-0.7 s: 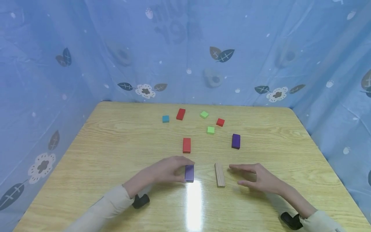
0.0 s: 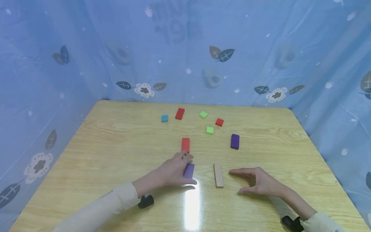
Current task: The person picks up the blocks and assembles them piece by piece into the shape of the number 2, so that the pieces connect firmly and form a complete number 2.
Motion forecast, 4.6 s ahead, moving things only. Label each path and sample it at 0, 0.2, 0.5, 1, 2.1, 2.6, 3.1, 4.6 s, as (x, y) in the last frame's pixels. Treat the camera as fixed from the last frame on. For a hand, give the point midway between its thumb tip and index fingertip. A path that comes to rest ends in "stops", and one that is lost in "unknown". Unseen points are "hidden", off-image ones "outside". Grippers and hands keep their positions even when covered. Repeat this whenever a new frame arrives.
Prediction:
light purple rectangular block: (189, 171) (189, 170) (190, 168) (192, 168) (198, 171) stops
plain wooden long block: (219, 175) (219, 175) (219, 175) (219, 175) (219, 175) (219, 174) (231, 167) (218, 171)
right hand: (236, 182) (236, 182) (236, 182) (236, 181) (235, 177) (220, 177) (234, 170) (216, 173)

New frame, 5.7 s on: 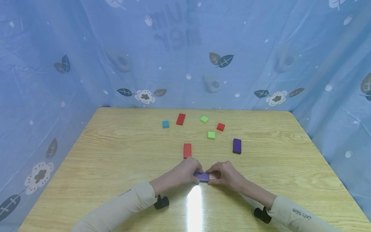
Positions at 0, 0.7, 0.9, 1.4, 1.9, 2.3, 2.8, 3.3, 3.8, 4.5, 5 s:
red rectangular block: (187, 151) (187, 151) (187, 151) (187, 151) (188, 151) (194, 148) (200, 155) (202, 162) stops
left hand: (202, 180) (187, 139) (181, 132) (190, 151) (191, 151) (196, 149) (203, 156) (205, 163) stops

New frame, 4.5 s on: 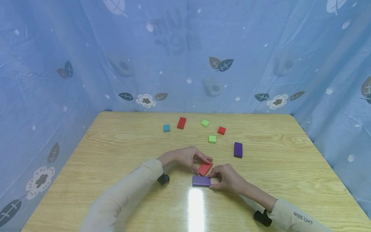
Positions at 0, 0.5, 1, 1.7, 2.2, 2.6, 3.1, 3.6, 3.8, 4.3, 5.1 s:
dark purple rectangular block: (238, 150) (238, 150) (238, 150) (238, 150) (238, 150) (238, 150) (238, 150) (238, 150) (238, 150) (236, 151) (222, 153)
left hand: (206, 170) (205, 169) (204, 170) (202, 176) stops
right hand: (210, 185) (210, 185) (210, 184) (209, 184) (209, 184) (218, 172) (236, 139) (239, 146) (239, 148) (239, 150) (228, 154)

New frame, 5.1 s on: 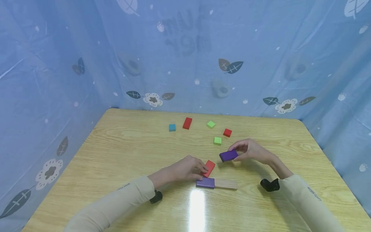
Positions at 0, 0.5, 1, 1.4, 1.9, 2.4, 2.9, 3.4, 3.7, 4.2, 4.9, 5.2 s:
dark purple rectangular block: (228, 156) (224, 161) (224, 159) (221, 159) (219, 159) (217, 158) (217, 158) (216, 157) (215, 156) stops
right hand: (233, 157) (228, 162) (227, 159) (223, 159) (220, 158) (218, 156) (218, 156) (216, 156) (215, 155) (213, 153) (218, 140) (221, 138)

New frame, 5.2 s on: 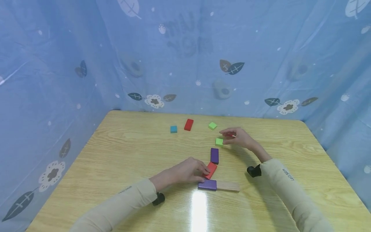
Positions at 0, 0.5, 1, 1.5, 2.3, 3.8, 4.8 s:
small green square block: (219, 142) (218, 140) (214, 131) (210, 138) (210, 142) (214, 144) (214, 144)
right hand: (223, 139) (220, 141) (216, 132) (212, 137) (212, 142) (216, 147) (230, 129)

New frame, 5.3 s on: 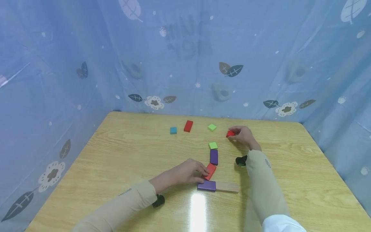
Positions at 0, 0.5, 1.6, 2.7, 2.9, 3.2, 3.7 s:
small red square block: (230, 133) (226, 120) (208, 137) (209, 138) stops
right hand: (230, 134) (226, 121) (208, 138) stops

